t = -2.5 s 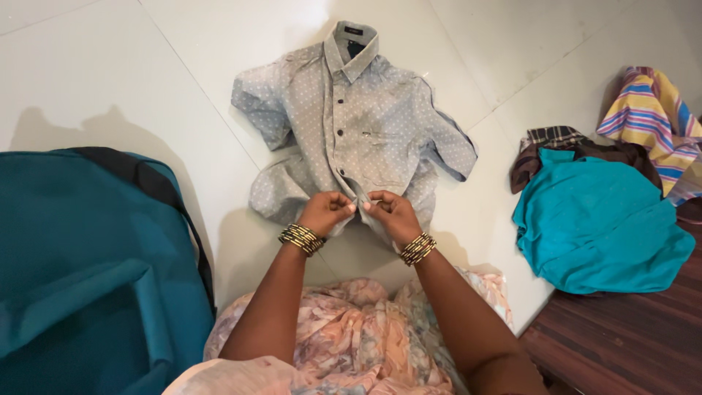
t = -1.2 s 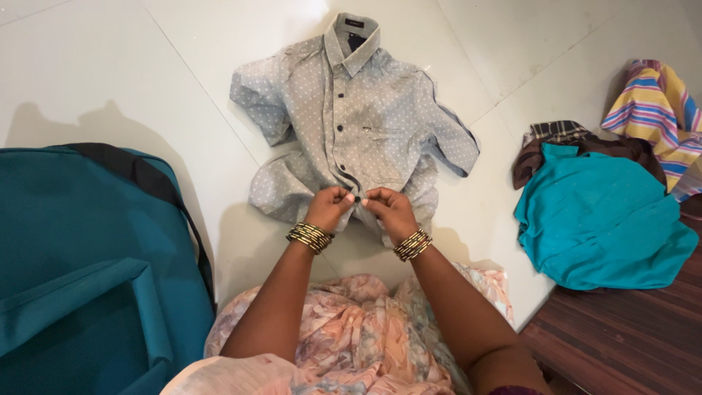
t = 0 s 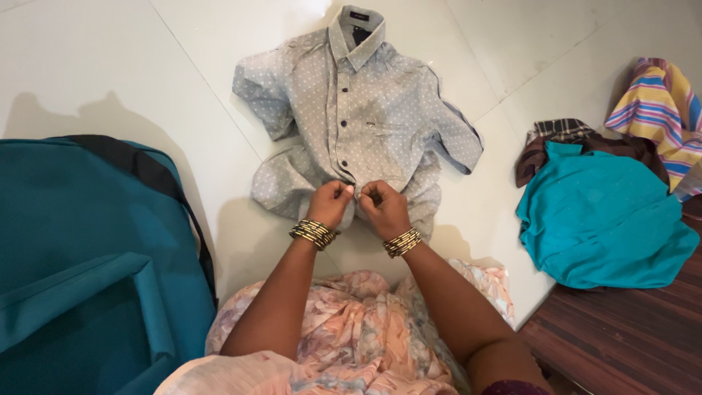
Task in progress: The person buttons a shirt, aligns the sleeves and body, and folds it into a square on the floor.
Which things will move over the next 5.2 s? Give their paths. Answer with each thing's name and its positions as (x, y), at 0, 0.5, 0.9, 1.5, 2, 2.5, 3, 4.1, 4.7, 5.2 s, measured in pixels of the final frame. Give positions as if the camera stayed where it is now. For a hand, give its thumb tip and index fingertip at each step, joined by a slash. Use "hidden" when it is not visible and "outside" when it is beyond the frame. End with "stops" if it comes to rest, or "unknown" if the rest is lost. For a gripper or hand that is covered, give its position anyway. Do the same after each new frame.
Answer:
grey polka-dot shirt: (353, 125) (354, 126) (354, 123) (354, 125) (355, 123) (356, 114) (346, 109) (357, 113) stops
left hand: (353, 190)/(349, 194) (350, 190)/(347, 196) (350, 187)/(349, 195) (350, 189)/(348, 199) (339, 180)/(338, 178) (337, 190)/(327, 185) (342, 191)/(334, 195) (360, 194)/(356, 199) stops
right hand: (361, 196)/(364, 193) (355, 200)/(360, 193) (359, 197)/(360, 191) (360, 197)/(360, 190) (354, 191)/(354, 167) (356, 172)/(362, 157) (364, 199)/(366, 198) (372, 198)/(375, 196) (379, 195)/(373, 196) (370, 199)/(370, 200)

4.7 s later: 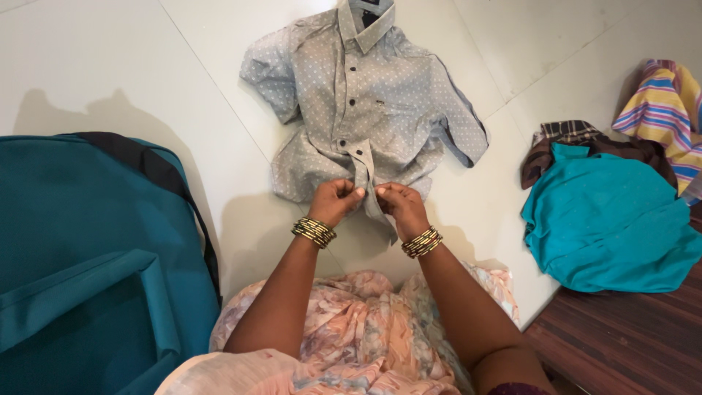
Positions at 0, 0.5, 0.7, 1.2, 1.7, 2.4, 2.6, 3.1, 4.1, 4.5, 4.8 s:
left hand: (362, 191)/(357, 196) (363, 195)/(358, 199) (361, 193)/(360, 199) (357, 188)/(358, 197) (355, 186)/(356, 196) (374, 206)/(365, 183) (384, 214)/(377, 192) (361, 187)/(359, 192) (366, 190)/(364, 192) (367, 194)/(361, 198) (366, 194)/(360, 198)
right hand: (382, 191)/(376, 193) (373, 196)/(373, 197) (371, 194)/(371, 197) (360, 200)/(368, 193) (367, 192)/(367, 192) (408, 174)/(404, 155) (409, 175)/(399, 159) (388, 185)/(398, 164) (377, 192)/(391, 170) stops

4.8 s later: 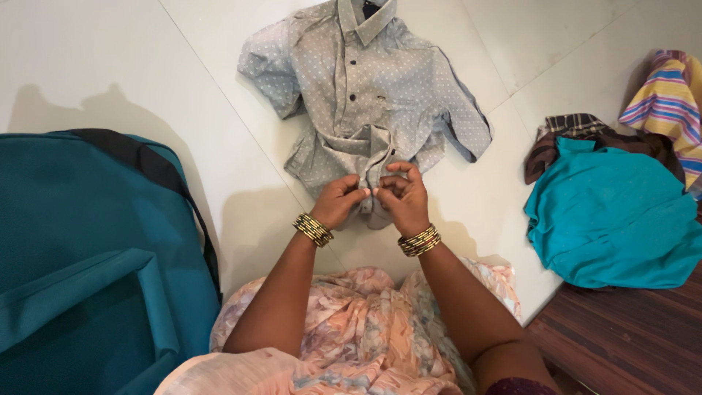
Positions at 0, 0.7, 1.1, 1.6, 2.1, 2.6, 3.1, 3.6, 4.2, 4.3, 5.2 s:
right hand: (378, 191)/(391, 168) (378, 192)/(390, 169) (379, 191)/(392, 168) (378, 191)/(392, 169) (385, 183)/(393, 169) (382, 189)/(394, 168) (370, 195)/(382, 169) (366, 196)/(375, 172) stops

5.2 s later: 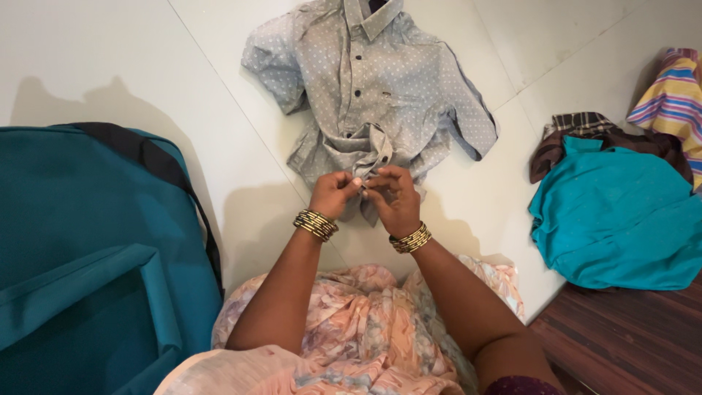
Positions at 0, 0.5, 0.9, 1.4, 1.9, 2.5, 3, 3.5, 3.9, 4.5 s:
grey polka-dot shirt: (367, 105) (368, 104) (367, 106) (367, 107) (366, 122) (369, 128) (411, 129) (419, 144) (414, 164) (411, 165)
left hand: (359, 182)/(358, 188) (360, 182)/(361, 189) (361, 185)/(361, 191) (369, 197)/(365, 199) (375, 220)/(368, 217) (365, 240)/(361, 204) (351, 176)/(349, 166) (344, 165)/(338, 155) (334, 175)/(325, 142) (324, 174)/(319, 172)
right hand: (368, 192)/(382, 171) (370, 192)/(384, 168) (370, 193)/(379, 173) (382, 182)/(389, 172) (366, 223)/(355, 207) (357, 193)/(383, 151) (430, 161)/(423, 137) (390, 207)/(380, 199) (350, 187)/(361, 174) (342, 183)/(349, 175)

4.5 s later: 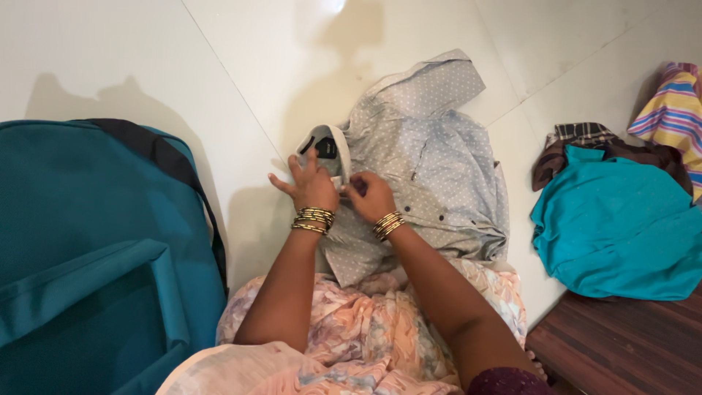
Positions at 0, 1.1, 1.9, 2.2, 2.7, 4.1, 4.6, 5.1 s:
left hand: (329, 180)/(324, 178) (356, 189)/(350, 194) (356, 184)/(356, 191) (357, 190)/(354, 194) (349, 185)/(348, 190) (351, 183)/(348, 187) stops
right hand: (347, 190)/(353, 182) (372, 195)/(370, 194) (383, 184)/(382, 182) (373, 189)/(371, 188) (369, 189)/(367, 188) (369, 186)/(366, 189) (368, 187)/(364, 189) (360, 189)/(363, 193)

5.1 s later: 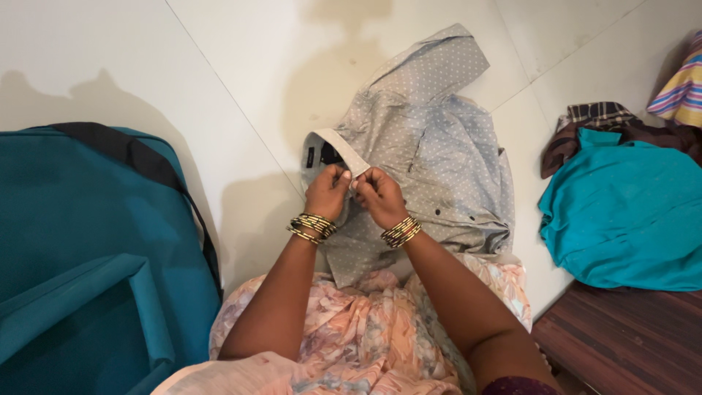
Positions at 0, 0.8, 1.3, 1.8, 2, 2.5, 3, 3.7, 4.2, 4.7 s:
grey polka-dot shirt: (417, 165) (418, 164) (418, 162) (416, 163) (415, 162) (405, 175) (403, 185) (506, 341) outside (692, 184)
left hand: (348, 173)/(344, 177) (343, 179)/(337, 182) (339, 176)/(322, 160) (341, 176)/(324, 156) (344, 177)/(325, 156) (302, 168)/(289, 155) (322, 208)/(301, 172) (260, 296)/(231, 209) unknown
right hand: (357, 182)/(360, 186) (347, 191)/(355, 184) (348, 186)/(353, 181) (351, 183)/(352, 179) (350, 183)/(353, 177) (391, 110)/(385, 92) (408, 105)/(405, 84) outside outside outside

